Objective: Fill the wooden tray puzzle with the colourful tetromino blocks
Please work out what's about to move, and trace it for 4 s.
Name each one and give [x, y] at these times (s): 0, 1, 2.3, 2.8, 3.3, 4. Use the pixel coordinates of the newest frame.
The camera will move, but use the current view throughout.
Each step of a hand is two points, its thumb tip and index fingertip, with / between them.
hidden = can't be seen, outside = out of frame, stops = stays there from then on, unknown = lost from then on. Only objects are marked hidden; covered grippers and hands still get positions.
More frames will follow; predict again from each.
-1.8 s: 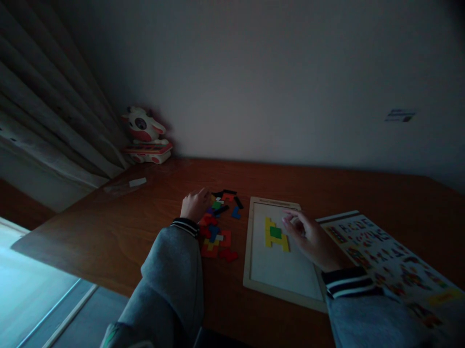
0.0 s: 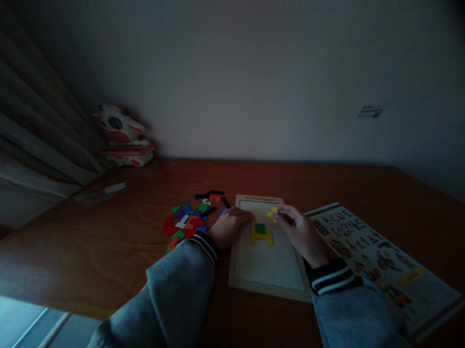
yellow T-shaped block: [254, 236] [254, 236] [254, 236] [255, 238] [250, 245] [256, 243]
yellow T-shaped block: [269, 238] [269, 238] [269, 238] [268, 240] [270, 247] [265, 246]
yellow T-shaped block: [273, 214] [268, 224] stops
left hand: [246, 220]/[256, 218] [250, 234]/[262, 231] [247, 232]/[254, 226] [248, 246]/[255, 246] [248, 249]/[249, 244] [246, 244]/[252, 247]
right hand: [274, 213]/[275, 208] [270, 219]/[268, 219] [271, 234]/[268, 223] [279, 246]/[270, 242] [276, 256]/[276, 251] [278, 247]/[268, 246]

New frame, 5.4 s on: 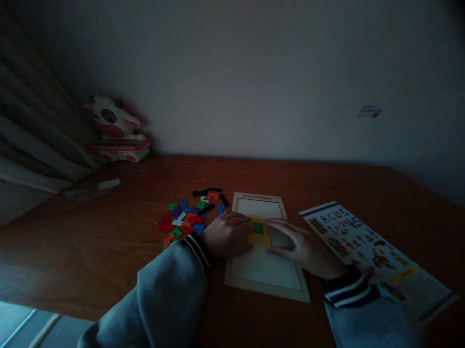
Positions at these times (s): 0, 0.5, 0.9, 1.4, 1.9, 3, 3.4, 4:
left hand: [253, 247]/[254, 230] [253, 247]/[253, 239] [254, 246]/[256, 238] [255, 245]/[259, 235] [255, 245]/[260, 236] [259, 251]/[262, 237] [222, 201]/[223, 192] [217, 204]/[216, 203]
right hand: [270, 249]/[265, 224] [269, 248]/[265, 230] [268, 249]/[265, 236] [266, 247]/[263, 233] [265, 247]/[261, 234] [265, 247]/[261, 236] [274, 232]/[268, 229] [275, 231]/[269, 229]

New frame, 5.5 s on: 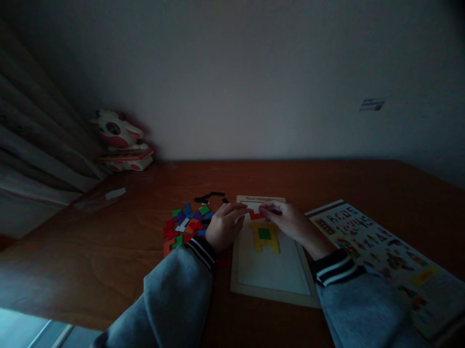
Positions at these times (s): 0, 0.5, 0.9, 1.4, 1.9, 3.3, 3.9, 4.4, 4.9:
left hand: [243, 216]/[251, 212] [252, 235]/[252, 230] [252, 237]/[254, 226] [260, 259]/[262, 238] [259, 254]/[263, 236] [258, 252]/[264, 235] [258, 253]/[264, 235] [252, 236]/[258, 223] [212, 221]/[214, 219]
right hand: [260, 211]/[258, 210] [259, 215]/[259, 215] [261, 215]/[260, 214] [274, 257]/[266, 232] [270, 256]/[262, 235] [267, 253]/[261, 226] [266, 253]/[261, 226] [268, 248]/[262, 226] [270, 239]/[263, 224]

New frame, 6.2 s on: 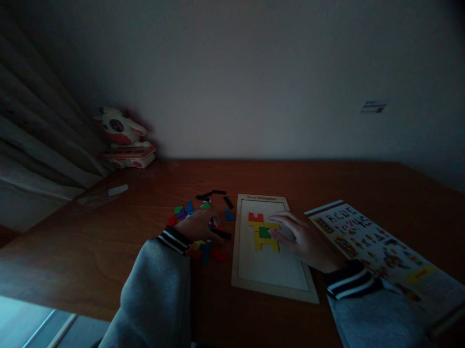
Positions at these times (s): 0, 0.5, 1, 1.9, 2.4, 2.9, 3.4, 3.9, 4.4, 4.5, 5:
orange U-shaped block: hidden hidden [259, 228] [259, 225] [259, 223] [279, 207] [274, 218] [274, 216] [271, 218] stops
black straight block: [222, 234] [215, 210] [247, 222] [213, 202] [214, 206] [216, 210] [218, 215] stops
left hand: [225, 243]/[217, 227] [225, 213]/[218, 221] [261, 224]/[262, 222] [214, 205]/[212, 199] [219, 210]/[219, 206] [220, 212]/[219, 210] [251, 234]/[257, 225] [259, 254]/[266, 228] [258, 250]/[264, 231] stops
right hand: [273, 231]/[267, 220] [276, 226]/[272, 217] [267, 232]/[263, 224] [259, 233]/[259, 220] [255, 229]/[256, 217] [279, 205]/[273, 206] [272, 221]/[268, 216] [275, 249]/[269, 219] [272, 253]/[265, 222] [273, 254]/[265, 222] [274, 246]/[268, 221]

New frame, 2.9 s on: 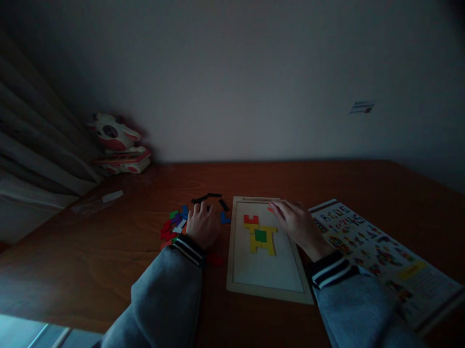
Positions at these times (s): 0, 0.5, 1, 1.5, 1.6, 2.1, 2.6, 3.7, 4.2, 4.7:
orange U-shaped block: [273, 209] [269, 219] [269, 218] [265, 220] stops
left hand: [215, 216]/[214, 213] [245, 237]/[252, 227] [253, 256]/[260, 230] stops
right hand: [272, 206]/[267, 208] [267, 222]/[263, 218] [270, 251]/[264, 221] [267, 255]/[260, 224] [268, 256]/[260, 224] [269, 248]/[263, 223] [273, 248]/[263, 235] [269, 250]/[262, 229] [269, 235]/[261, 221] [267, 240]/[261, 224]

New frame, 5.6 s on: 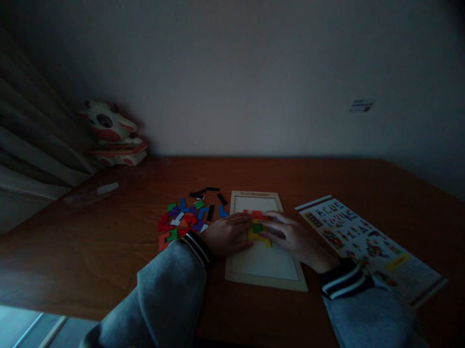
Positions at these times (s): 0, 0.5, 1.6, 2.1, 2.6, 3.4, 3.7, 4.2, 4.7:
left hand: [252, 245]/[258, 226] [252, 246]/[258, 226] [203, 226]/[207, 217] [197, 232]/[195, 216] [193, 228]/[194, 219] [212, 266]/[218, 247] [209, 261]/[218, 251] [213, 247]/[223, 245] [214, 250]/[223, 246]
right hand: [264, 233]/[258, 224] [264, 232]/[259, 223] [281, 227]/[278, 225] [277, 219]/[276, 215] [280, 226]/[278, 222] [282, 216]/[280, 214] [284, 213]/[282, 213] [262, 257]/[251, 246] [262, 252]/[252, 240]

